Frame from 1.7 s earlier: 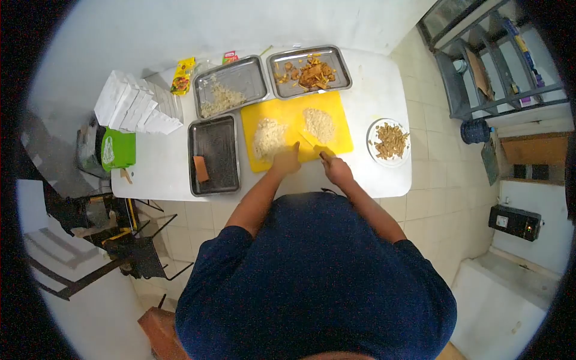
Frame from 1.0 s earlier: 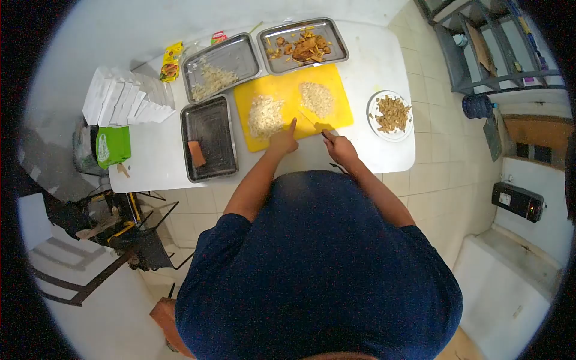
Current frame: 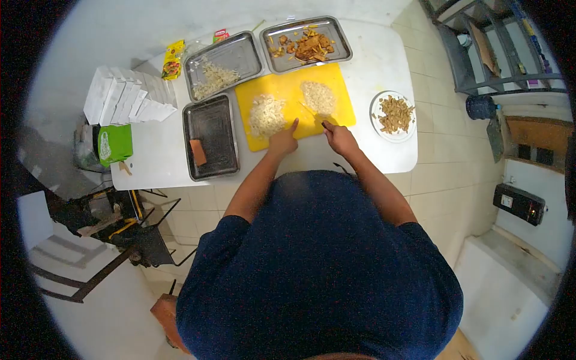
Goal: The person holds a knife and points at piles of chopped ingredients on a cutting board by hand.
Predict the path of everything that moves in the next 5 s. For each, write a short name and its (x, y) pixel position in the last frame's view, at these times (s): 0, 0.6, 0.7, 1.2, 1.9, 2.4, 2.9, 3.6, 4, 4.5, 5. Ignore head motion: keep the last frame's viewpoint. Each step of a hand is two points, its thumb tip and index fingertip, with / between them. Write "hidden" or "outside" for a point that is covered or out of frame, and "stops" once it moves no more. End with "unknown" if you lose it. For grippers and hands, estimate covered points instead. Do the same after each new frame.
left hand: (292, 142)/(296, 119) (293, 140)/(296, 120) (292, 139)/(296, 120) (281, 127)/(280, 125) (281, 126)/(279, 124) (272, 123)/(273, 121) (269, 116)/(269, 112) (279, 111)/(279, 109) (281, 109)/(280, 109) (281, 113)/(282, 110) (293, 115)/(295, 112)

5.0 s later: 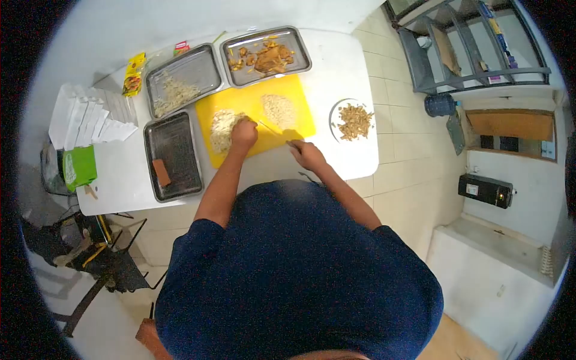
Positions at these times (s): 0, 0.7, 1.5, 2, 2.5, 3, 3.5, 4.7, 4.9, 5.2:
left hand: (254, 129)/(255, 126) (255, 140)/(256, 125) (255, 148)/(256, 123) (255, 148)/(256, 122) (257, 151)/(256, 123) (259, 150)/(256, 124) (259, 148)/(255, 125) (259, 147)/(259, 126) (262, 144)/(262, 124) (263, 143)/(262, 123)

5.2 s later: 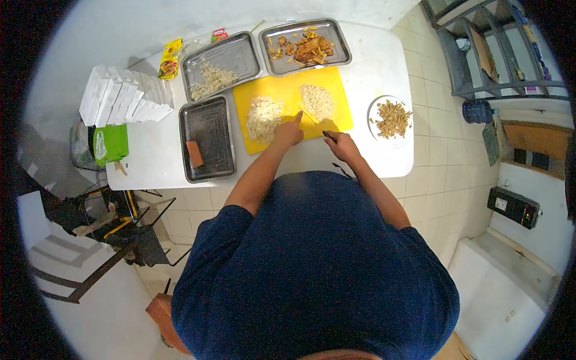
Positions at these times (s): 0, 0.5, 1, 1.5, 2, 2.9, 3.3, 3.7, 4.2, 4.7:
left hand: (299, 133)/(300, 113) (299, 133)/(299, 113) (299, 133)/(299, 114) (297, 134)/(299, 114) (296, 133)/(299, 114) (289, 130)/(286, 110) (294, 136)/(293, 115) (293, 137)/(294, 116) (293, 140)/(293, 119) (296, 131)/(293, 113)

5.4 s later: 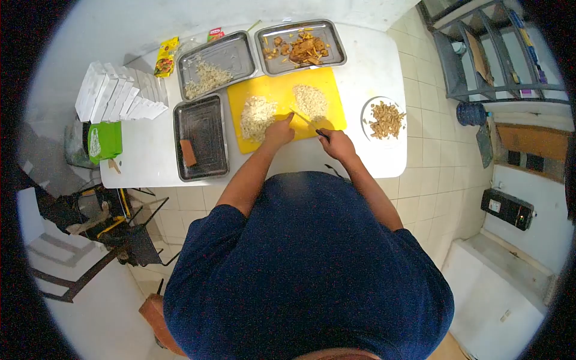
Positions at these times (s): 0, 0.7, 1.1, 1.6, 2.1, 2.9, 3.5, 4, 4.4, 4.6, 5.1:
left hand: (290, 131)/(292, 113) (288, 135)/(292, 114) (287, 137)/(292, 116) (292, 137)/(289, 114) (287, 136)/(290, 115) (288, 138)/(289, 118) (291, 139)/(289, 119) (286, 123)/(287, 121) stops
right hand: (321, 138)/(322, 132) (320, 136)/(321, 132) (320, 138)/(321, 133) (318, 137)/(319, 132) (315, 135)/(315, 129) (317, 139)/(318, 135) (318, 141)/(319, 135) (322, 143)/(324, 137) (321, 147)/(315, 133) stops

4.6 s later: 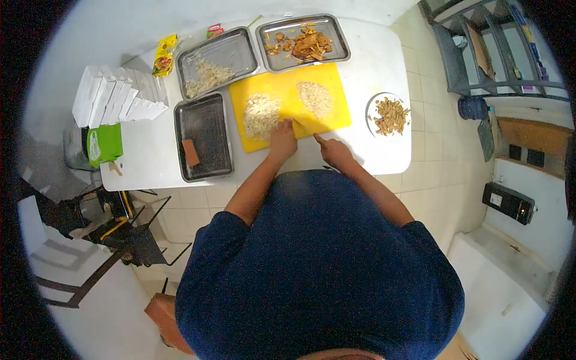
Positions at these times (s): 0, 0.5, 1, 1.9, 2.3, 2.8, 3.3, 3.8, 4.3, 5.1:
left hand: (290, 137)/(288, 120) (293, 140)/(289, 121) (291, 138)/(289, 120) (289, 140)/(289, 118) (290, 140)/(289, 118) (291, 141)/(289, 118) (293, 141)/(289, 118) (296, 139)/(289, 118) (298, 136)/(288, 118) (284, 125)/(281, 114)

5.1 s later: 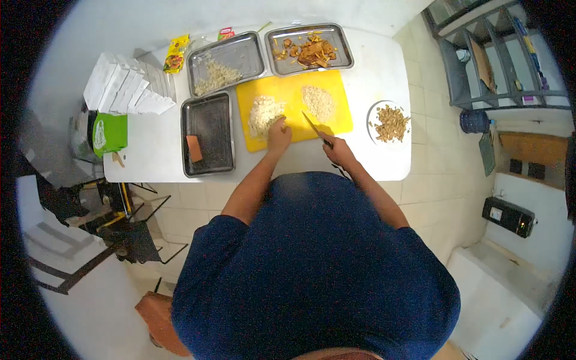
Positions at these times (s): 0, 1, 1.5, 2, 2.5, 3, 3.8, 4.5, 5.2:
left hand: (287, 126)/(284, 116) (292, 133)/(289, 118) (289, 133)/(288, 116) (295, 137)/(290, 120) (296, 140)/(292, 120) stops

